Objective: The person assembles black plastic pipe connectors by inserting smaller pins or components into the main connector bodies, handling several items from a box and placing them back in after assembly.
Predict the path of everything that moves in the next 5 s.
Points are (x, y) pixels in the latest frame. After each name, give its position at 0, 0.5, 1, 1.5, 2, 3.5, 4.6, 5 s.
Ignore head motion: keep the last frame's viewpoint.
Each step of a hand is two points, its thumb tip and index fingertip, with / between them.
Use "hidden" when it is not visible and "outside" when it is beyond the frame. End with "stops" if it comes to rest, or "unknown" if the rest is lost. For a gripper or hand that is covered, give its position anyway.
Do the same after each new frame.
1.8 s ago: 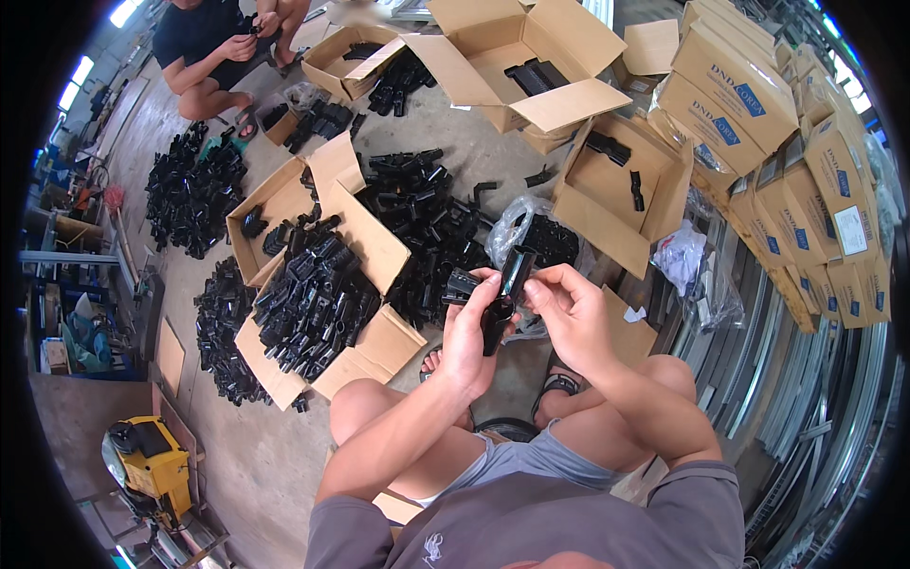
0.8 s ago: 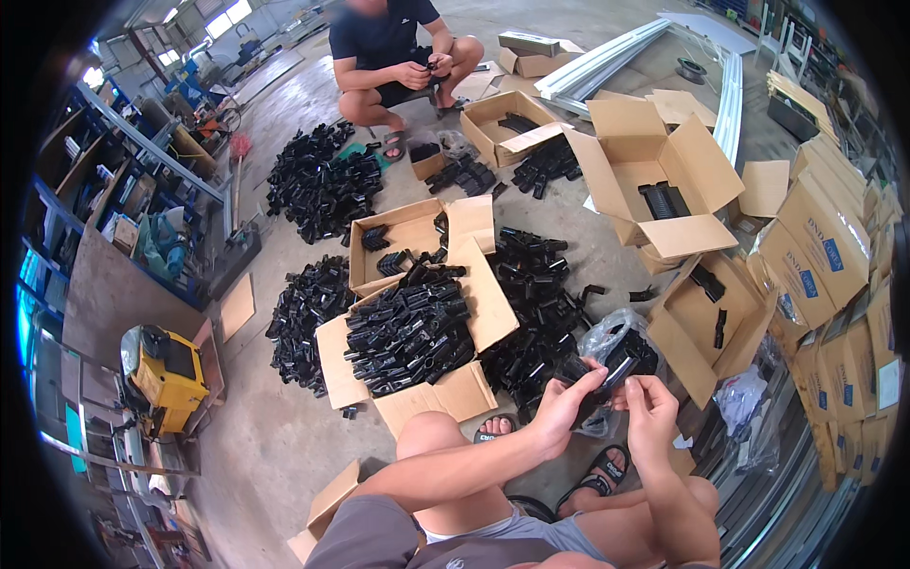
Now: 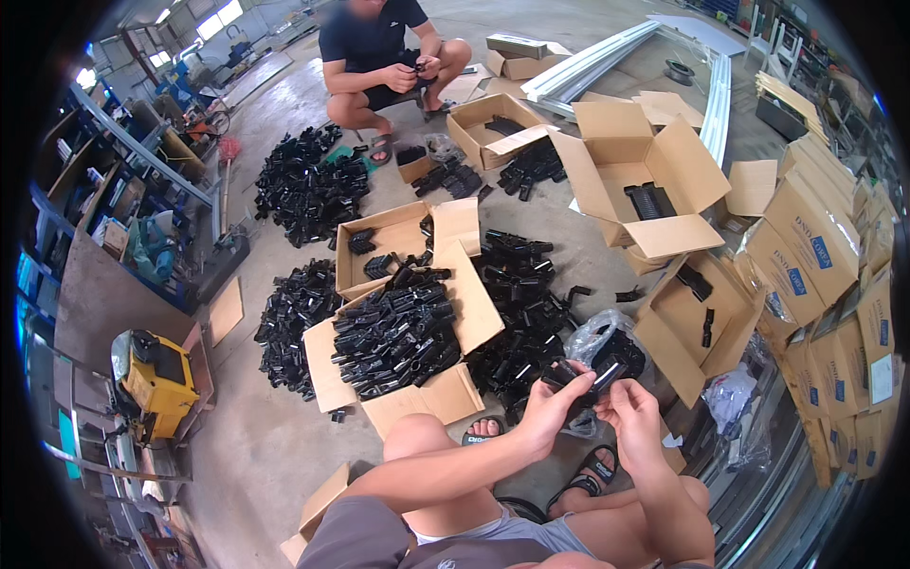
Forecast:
black pipe connector: (584, 383) (582, 381) (578, 391) (578, 435) (567, 438) (585, 389) (598, 392) (589, 391)
left hand: (589, 375)/(588, 374) (585, 376)/(585, 375) (587, 379)/(588, 380) (593, 440)/(581, 439) (587, 434)/(561, 429) (589, 373)/(587, 392) (604, 389)/(606, 389) (601, 403)/(596, 385)
right hand: (613, 387)/(608, 385) (605, 390)/(604, 389) (641, 381)/(630, 378) (585, 413)/(570, 422) (578, 434)/(567, 440) (665, 382)/(651, 390) (611, 405)/(613, 398) (609, 398)/(610, 398)

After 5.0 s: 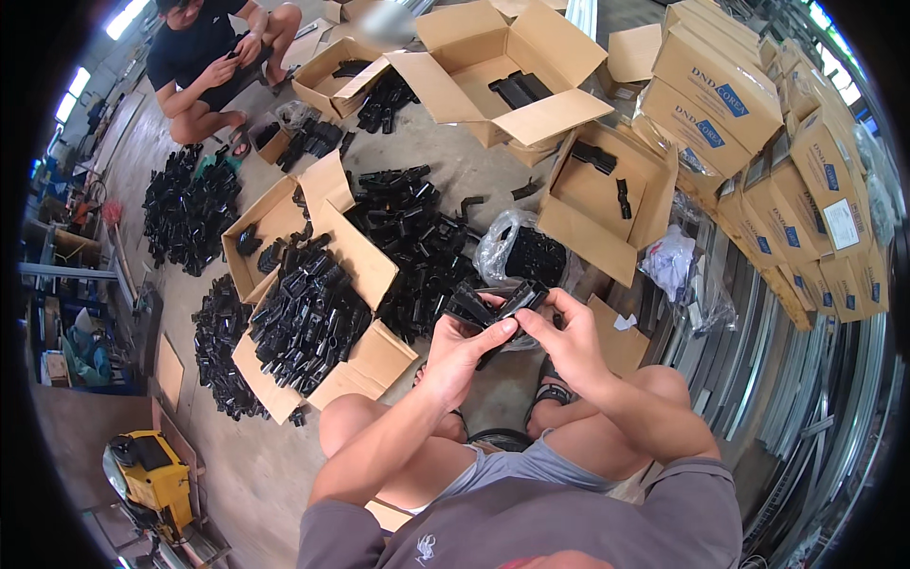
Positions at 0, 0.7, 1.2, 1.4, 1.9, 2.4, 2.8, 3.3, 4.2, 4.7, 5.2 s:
black pipe connector: (496, 312) (491, 311) (453, 291) (458, 296) (478, 305) (484, 307) (483, 307) (488, 308) (511, 320) (516, 320) (506, 315)
left hand: (512, 322)/(503, 302) (508, 320)/(503, 305) (455, 286)/(466, 277) (453, 294)/(468, 283) (480, 302)/(482, 286) (504, 324)/(489, 295) (505, 321)/(488, 293) (515, 325)/(498, 296) (532, 350)/(510, 294) (507, 317)/(523, 314) (495, 309)/(505, 316)
right hand: (521, 312)/(525, 310) (518, 319)/(531, 314) (558, 287)/(545, 280) (531, 302)/(525, 298) (506, 320)/(512, 302) (513, 322)/(514, 310) (520, 315)/(516, 306) (523, 314)/(517, 313) (532, 294)/(528, 316) (525, 308)/(519, 311) (543, 298)/(533, 284)

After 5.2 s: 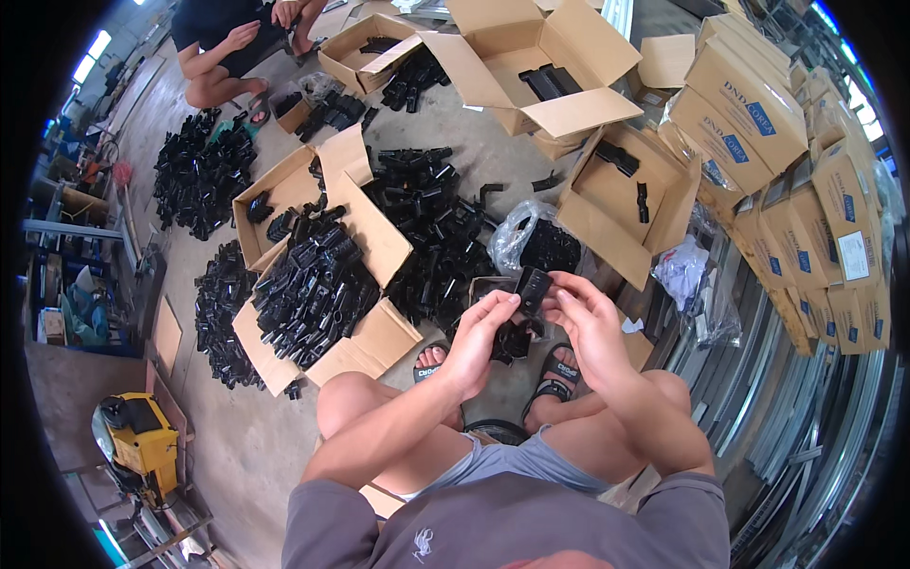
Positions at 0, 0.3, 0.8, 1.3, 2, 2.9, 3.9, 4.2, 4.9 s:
left hand: (511, 297)/(520, 306) (503, 291)/(510, 302) (508, 296)/(516, 306) (513, 298)/(519, 307) (517, 302)/(518, 300) (524, 309)/(516, 289) (524, 303)/(518, 295) (524, 303)/(516, 291) (516, 296)/(518, 287)
right hand: (561, 291)/(551, 276) (568, 292)/(557, 288) (560, 302)/(556, 290) (552, 312)/(548, 300) (545, 312)/(542, 298) (550, 307)/(543, 301) (542, 307)/(539, 302) stops

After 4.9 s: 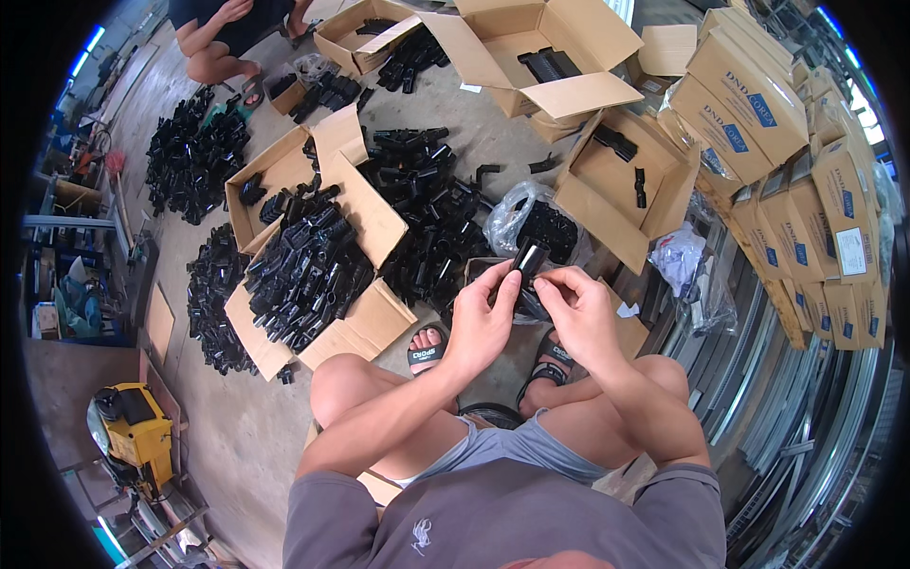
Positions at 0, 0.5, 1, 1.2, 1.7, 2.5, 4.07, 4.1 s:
left hand: (516, 276)/(517, 266) (520, 276)/(519, 259) (517, 278)/(510, 250) (519, 279)/(510, 250) (520, 279)/(513, 249) stops

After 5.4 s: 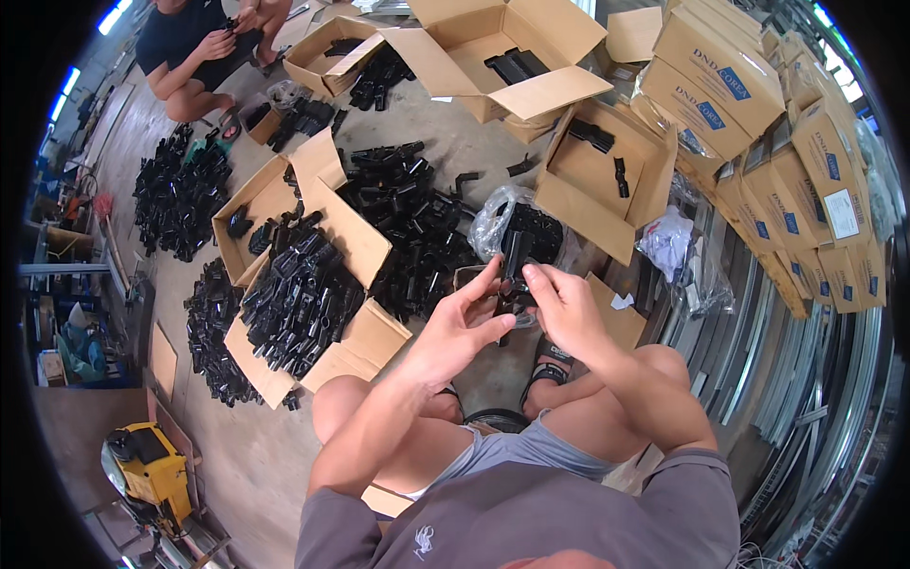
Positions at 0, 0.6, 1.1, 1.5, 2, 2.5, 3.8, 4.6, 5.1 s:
black pipe connector: (516, 273) (525, 281) (529, 280) (524, 276) (471, 249) (436, 245) (443, 287) stops
left hand: (511, 306)/(495, 257) (528, 337)/(527, 302) (532, 335)/(526, 300) (526, 324)/(522, 296) (456, 290)/(444, 253) (426, 277)/(417, 237) (442, 295)/(419, 261) (447, 297)/(420, 264) (449, 296)/(423, 264)
right hand: (528, 270)/(518, 278) (549, 265)/(544, 277) (567, 254)/(542, 272) (556, 253)/(540, 272) (556, 234)/(555, 244) (527, 256)/(531, 248) (441, 275)/(436, 271) (448, 274)/(443, 273) (449, 273)/(445, 271)

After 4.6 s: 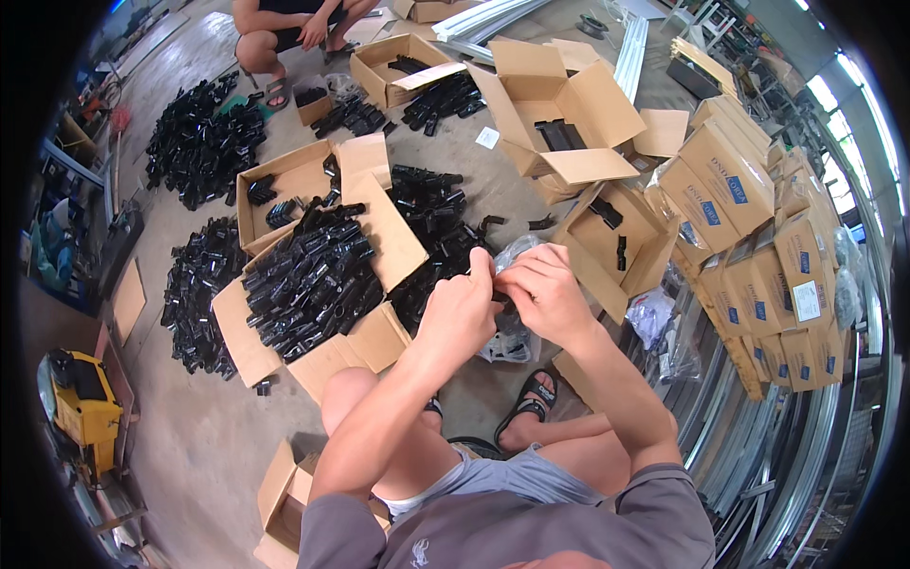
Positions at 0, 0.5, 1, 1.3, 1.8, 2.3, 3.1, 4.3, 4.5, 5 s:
black pipe connector: (502, 294) (500, 293) (504, 294) (506, 295) (509, 290) (525, 246) (516, 208) (495, 204) stops
left hand: (495, 307)/(485, 272) (496, 307)/(485, 273) (499, 308)/(490, 275) (498, 308)/(489, 276) (502, 306)/(491, 274) (504, 265)/(489, 253) (493, 233)/(498, 237) (484, 235)/(479, 230) (486, 241)/(476, 233) (489, 244)/(474, 236)
right hand: (510, 285)/(507, 282) (509, 285)/(506, 283) (513, 287)/(510, 285) (511, 290)/(508, 287) (513, 289)/(511, 282) (535, 292)/(532, 295) (491, 348)/(493, 343) (522, 235)/(524, 225) (512, 228)/(513, 220) (509, 233)/(512, 223)

